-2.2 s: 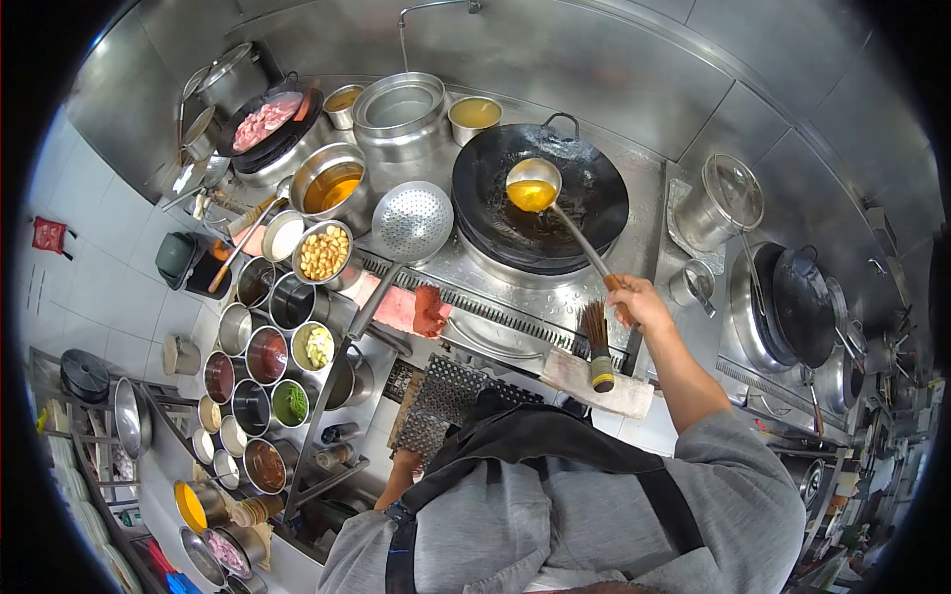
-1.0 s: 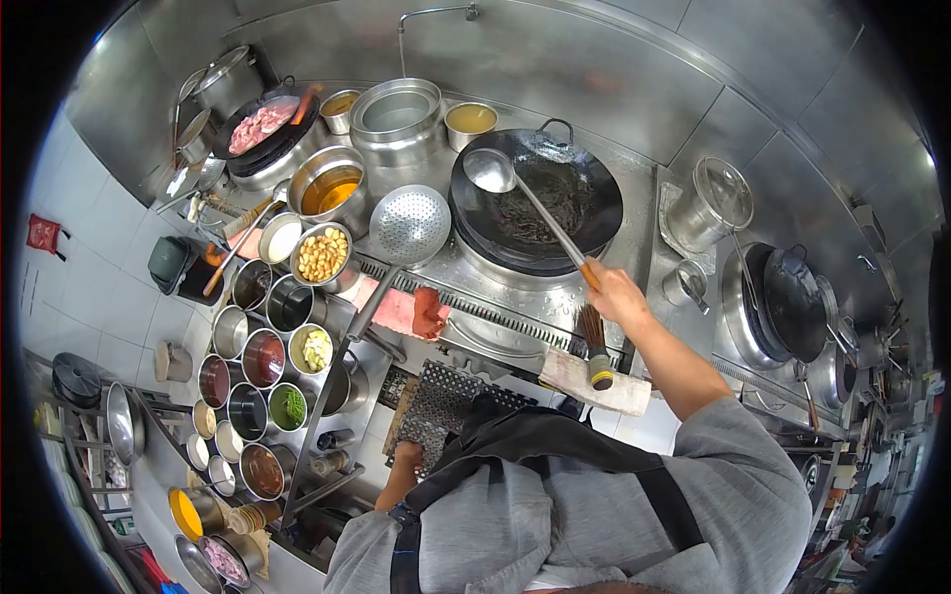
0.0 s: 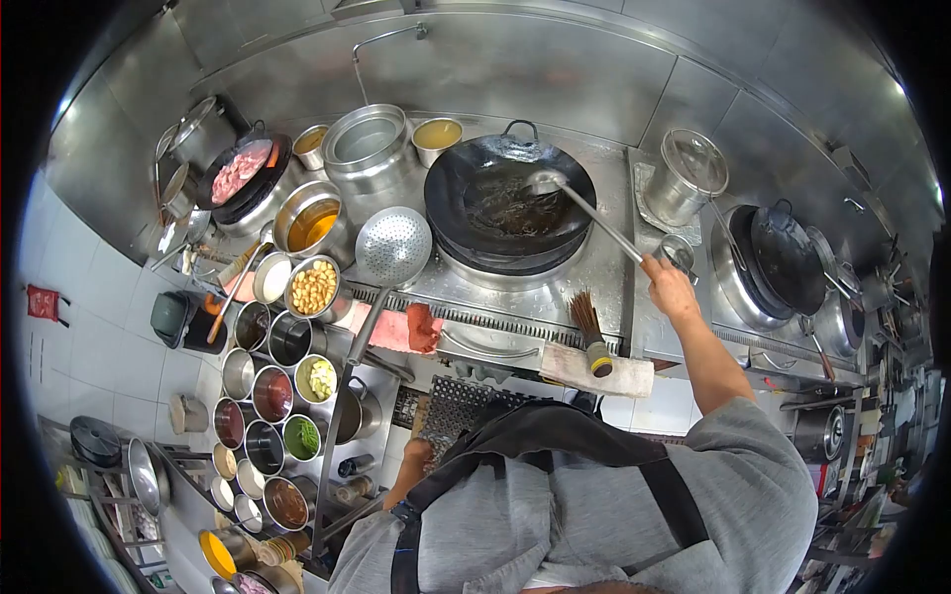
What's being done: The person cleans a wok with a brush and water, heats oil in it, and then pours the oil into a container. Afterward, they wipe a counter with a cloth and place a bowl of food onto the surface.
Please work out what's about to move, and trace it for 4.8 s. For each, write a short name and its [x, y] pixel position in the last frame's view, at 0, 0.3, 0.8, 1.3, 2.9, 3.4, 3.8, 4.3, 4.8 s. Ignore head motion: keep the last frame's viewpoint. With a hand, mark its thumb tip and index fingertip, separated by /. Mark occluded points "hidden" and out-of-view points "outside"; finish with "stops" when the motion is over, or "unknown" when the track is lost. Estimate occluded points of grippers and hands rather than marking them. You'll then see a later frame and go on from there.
steel ladle with wooden handle: [591, 212] [600, 208] [647, 263] [651, 359] hidden hidden hidden hidden hidden
left hand: [437, 456]/[439, 457] [425, 441]/[422, 443] [437, 472]/[432, 476] [438, 447]/[440, 442] [614, 479]/[616, 478] [603, 532]/[605, 525] [610, 515]/[613, 507] unknown
right hand: [655, 280]/[645, 255] [654, 266]/[648, 246] [647, 349]/[656, 325] [633, 421]/[640, 402] outside outside outside outside outside

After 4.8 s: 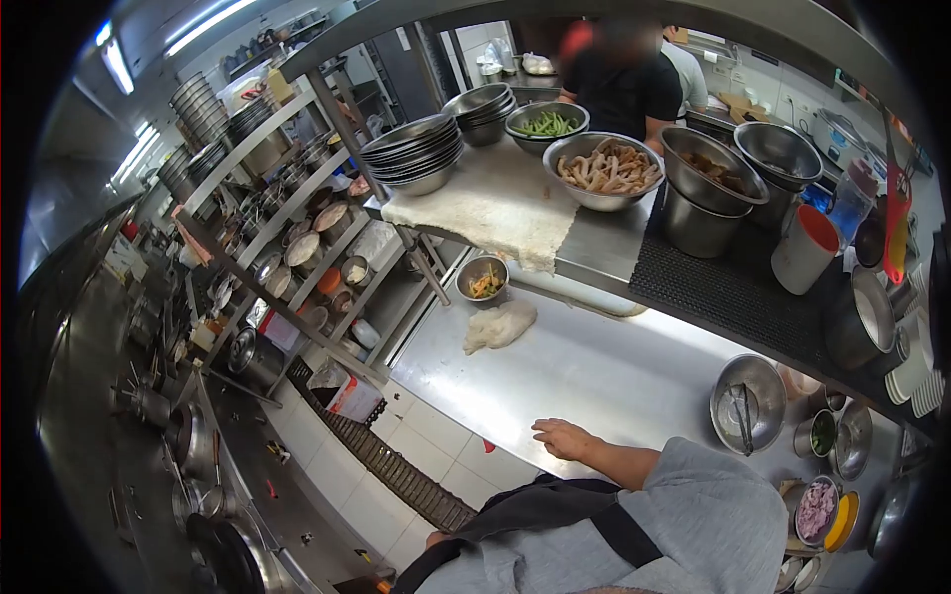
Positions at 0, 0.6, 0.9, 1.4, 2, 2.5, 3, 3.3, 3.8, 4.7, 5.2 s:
left hand: [474, 527]/[475, 526] [442, 393]/[441, 386] [490, 256]/[492, 240] [548, 192]/[540, 188] [513, 149]/[518, 135] [480, 346]/[475, 331] [483, 364]/[482, 355] [485, 363]/[481, 348] [439, 451]/[431, 440] [466, 516]/[465, 518] [467, 536]/[466, 539]
right hand: [548, 445]/[535, 438] [547, 443]/[536, 437] [555, 446]/[544, 439] [568, 443]/[558, 438] [569, 443]/[558, 438] [569, 438]/[560, 436] [566, 441]/[558, 436] [563, 442]/[556, 438] [559, 441]/[550, 438] [555, 442]/[548, 438] [388, 483]/[368, 476]

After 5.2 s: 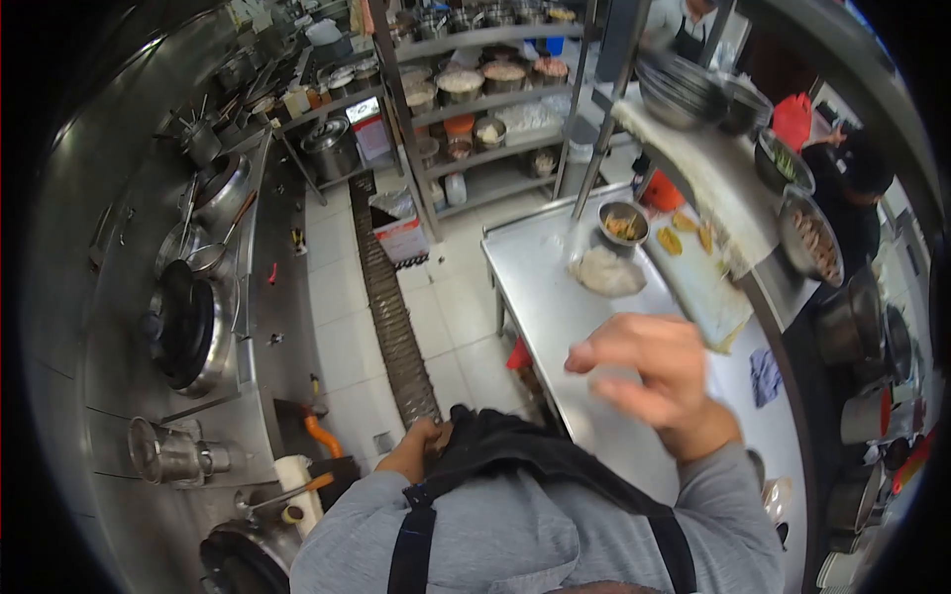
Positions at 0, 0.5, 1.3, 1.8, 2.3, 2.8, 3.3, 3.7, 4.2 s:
black two-handled wok: [242, 564] [242, 564] [242, 564] [242, 564] [242, 564] [242, 564] [242, 564] [253, 591] outside
left hand: [438, 431]/[433, 432] [424, 447]/[423, 443] [415, 469]/[413, 462] [379, 518]/[375, 508] outside outside outside outside outside
right hand: [595, 378]/[581, 358] [557, 534]/[577, 489] [540, 451]/[532, 444] [493, 425]/[487, 417] [382, 498]/[380, 495] [358, 518]/[349, 519] [358, 509]/[357, 509] [368, 471]/[370, 469] [372, 487]/[373, 484]

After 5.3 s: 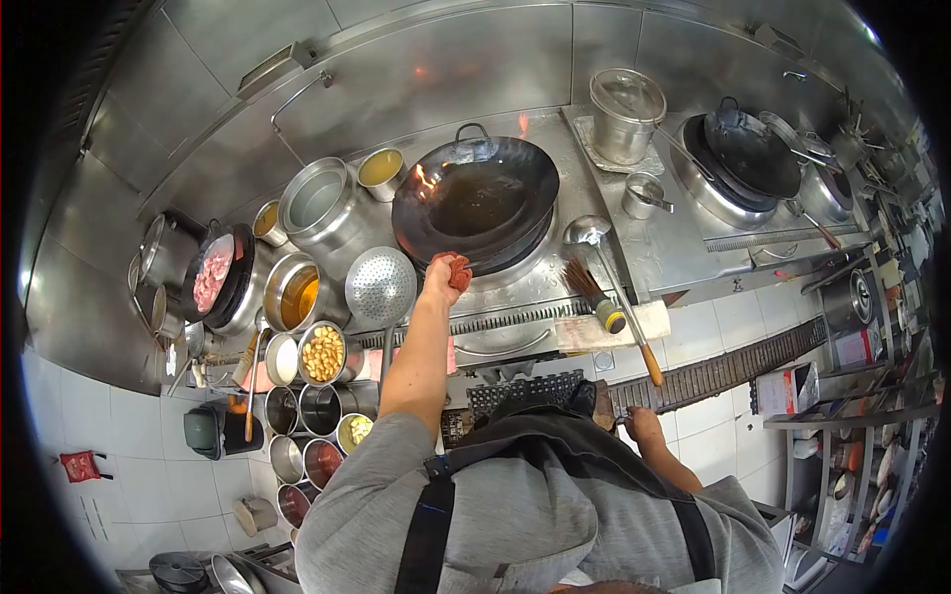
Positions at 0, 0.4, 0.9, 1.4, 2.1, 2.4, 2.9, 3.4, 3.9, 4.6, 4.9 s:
dark red rag: [455, 272] [443, 275] [444, 275] [442, 276] [446, 274] [454, 269] [449, 270] [450, 271] [451, 270] [452, 271] [461, 246]
left hand: [452, 256]/[454, 252] [442, 259]/[444, 260] [442, 260]/[446, 259] [444, 257]/[448, 260] [439, 259]/[440, 255] [453, 258]/[450, 252] [449, 257]/[447, 251] [450, 258]/[447, 253] [447, 262]/[449, 254] [448, 263]/[444, 254] [452, 233]/[448, 227]
right hand: [627, 420]/[628, 412] [629, 420]/[630, 411] [623, 415]/[625, 407] [626, 420]/[626, 411] [624, 420]/[626, 412] [632, 424]/[634, 417] [630, 416]/[629, 409] [591, 400]/[591, 386] [568, 376]/[567, 363] [635, 422]/[631, 416] [695, 431]/[693, 429]

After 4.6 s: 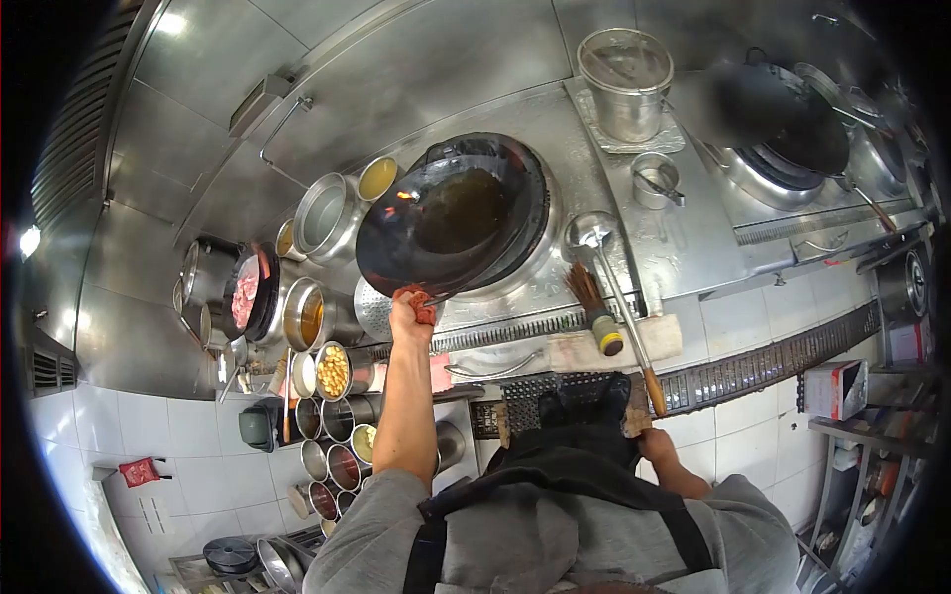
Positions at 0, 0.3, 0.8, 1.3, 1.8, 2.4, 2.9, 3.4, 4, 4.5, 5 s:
steel ladle with wooden handle: [620, 303] [620, 303] [620, 303] [620, 303] [620, 303] [620, 303] [618, 291] [616, 285] [626, 276] [614, 247] [605, 239]
black two-handled wok: [441, 224] [449, 204] [498, 91] [537, 36] outside [488, 69] [456, 209] [449, 203] stops
dark red rag: [418, 304] [418, 282] [441, 148] [497, 21] outside [407, 80] [428, 301] [441, 290] [424, 359] [422, 364] [421, 369]
left hand: [417, 294]/[412, 285] [411, 267]/[405, 262] [428, 124]/[435, 127] [487, 5]/[500, 8] outside [402, 70]/[404, 66] [425, 286]/[420, 281] [444, 279]/[448, 275] [438, 364]/[414, 354] [427, 342]/[393, 335] [459, 284]/[456, 276]
right hand: [642, 441]/[641, 433] [710, 455]/[710, 451] [697, 449]/[699, 440] [700, 472]/[702, 465] [694, 483]/[695, 477] [736, 421]/[737, 414] [639, 372]/[648, 351] [638, 377]/[647, 345] [647, 364]/[651, 359] [635, 351]/[639, 347] [633, 350]/[637, 344]

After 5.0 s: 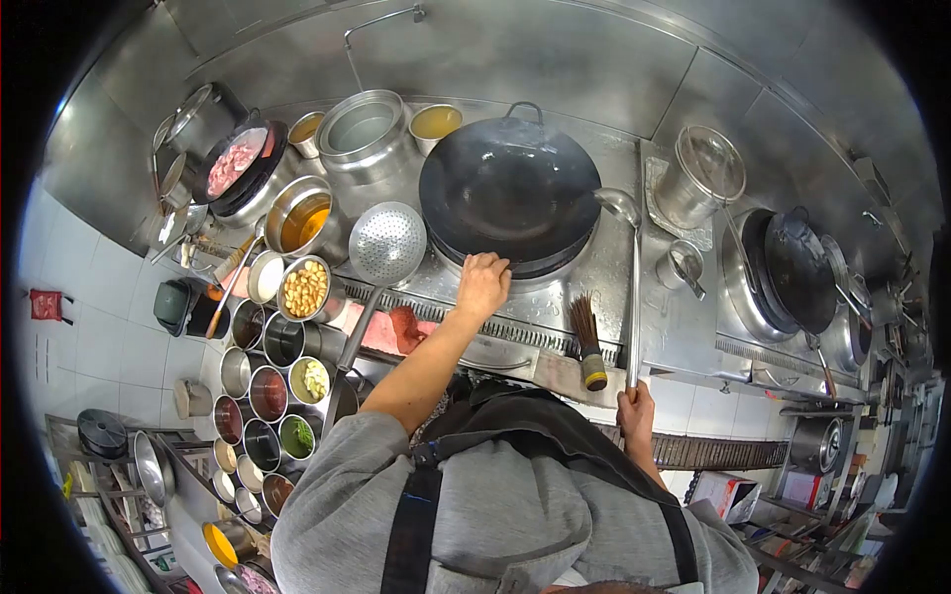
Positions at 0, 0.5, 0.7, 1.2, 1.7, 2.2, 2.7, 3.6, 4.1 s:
steel ladle with wooden handle: [635, 294] [440, 218] [373, 199] [342, 147] [350, 140] [361, 197] [365, 192] [343, 132] [429, 163]
left hand: [508, 270]/[507, 262] [466, 264]/[463, 258] [384, 231]/[379, 229] [342, 160]/[340, 157] [340, 135]/[339, 138] [336, 200]/[359, 206] [352, 237]/[355, 217] [331, 127]/[329, 131] [428, 161]/[445, 172]
right hand: [622, 394]/[626, 391] [470, 300]/[470, 305] [468, 323]/[470, 321] [593, 437]/[599, 443] [573, 434]/[581, 439] [600, 432]/[604, 437] [604, 428]/[608, 433] [585, 454]/[590, 458] [620, 436]/[623, 440]

